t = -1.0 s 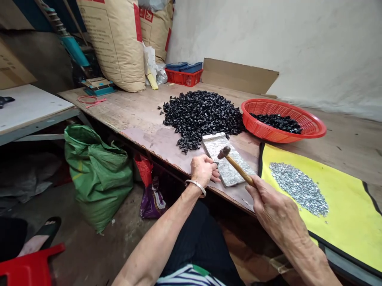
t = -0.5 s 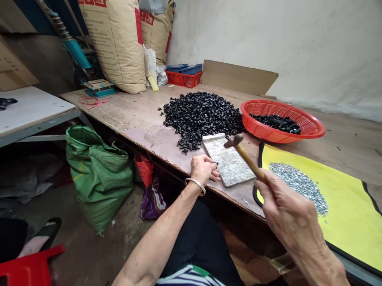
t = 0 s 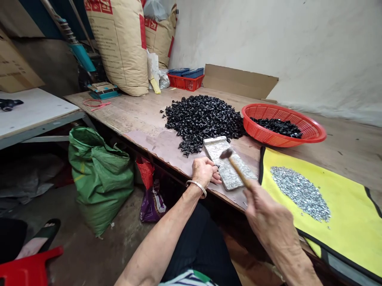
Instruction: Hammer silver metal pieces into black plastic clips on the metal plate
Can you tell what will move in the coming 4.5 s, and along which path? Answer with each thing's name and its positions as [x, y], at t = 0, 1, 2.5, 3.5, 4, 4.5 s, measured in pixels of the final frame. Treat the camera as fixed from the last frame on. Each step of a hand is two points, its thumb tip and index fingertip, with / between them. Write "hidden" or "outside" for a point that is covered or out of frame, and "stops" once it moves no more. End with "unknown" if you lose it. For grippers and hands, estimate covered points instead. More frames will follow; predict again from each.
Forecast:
wooden-handled hammer: [240, 174] [241, 171] [250, 185] stops
black plastic clip: [217, 167] [216, 168] [202, 205] [202, 210] [224, 217] hidden
left hand: [218, 168]/[215, 165] [218, 168]/[214, 168] [203, 203]/[197, 205] [200, 211]/[200, 218] [207, 217]/[206, 205] [200, 212]/[198, 211]
right hand: [254, 188]/[251, 178] [245, 179]/[244, 182] [210, 205]/[205, 206] [205, 208]/[204, 215] [230, 213]/[230, 219] [289, 130]/[292, 138]

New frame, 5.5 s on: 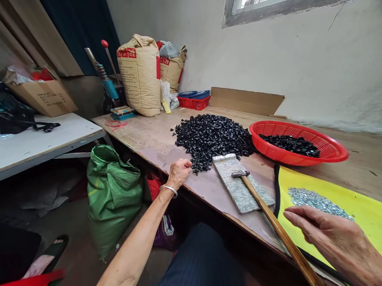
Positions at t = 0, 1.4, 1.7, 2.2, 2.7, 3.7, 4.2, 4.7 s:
black plastic clip: hidden [213, 195] [222, 206] [227, 210] [229, 233] [224, 238] [230, 244] [242, 258]
small silver metal piece: hidden hidden hidden [347, 213] [240, 236] hidden hidden hidden
left hand: [189, 168]/[192, 167] [210, 195]/[213, 191] [220, 204]/[220, 199] [231, 213]/[224, 205] [232, 233]/[225, 226] [231, 241]/[223, 236] [237, 249]/[229, 243] [249, 265]/[238, 256]
right hand: [286, 214]/[284, 219] [339, 216]/[336, 221] [343, 220]/[339, 223] [345, 217]/[352, 221] [248, 238]/[248, 246] [230, 237]/[231, 238] [236, 246]/[233, 245] [248, 259]/[249, 261]

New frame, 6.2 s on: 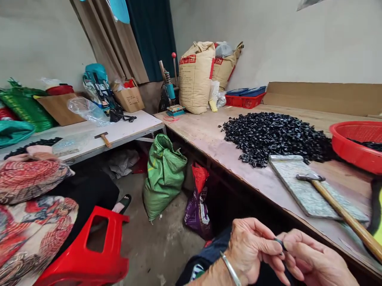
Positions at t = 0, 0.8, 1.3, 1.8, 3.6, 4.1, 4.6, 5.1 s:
wooden-handled hammer: [340, 211] [340, 211] [340, 211] [337, 202] hidden hidden [337, 219] [348, 232]
black plastic clip: [280, 243] [288, 247] [293, 223] [294, 191] hidden [224, 189] [267, 189] [301, 187]
left hand: [285, 249]/[273, 240] [292, 249]/[281, 243] [298, 222]/[288, 223] [298, 189]/[288, 193] unknown
right hand: [281, 239]/[285, 255] [290, 243]/[293, 252] [293, 218]/[298, 231] [340, 191]/[335, 196] unknown

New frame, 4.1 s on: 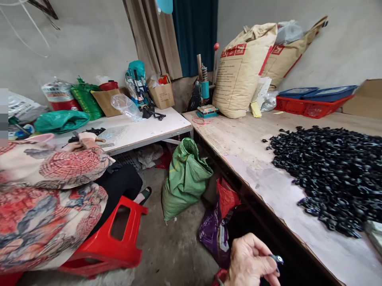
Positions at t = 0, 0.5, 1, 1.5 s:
black plastic clip: [277, 260] outside outside outside
left hand: [279, 263]/[269, 258] outside outside outside

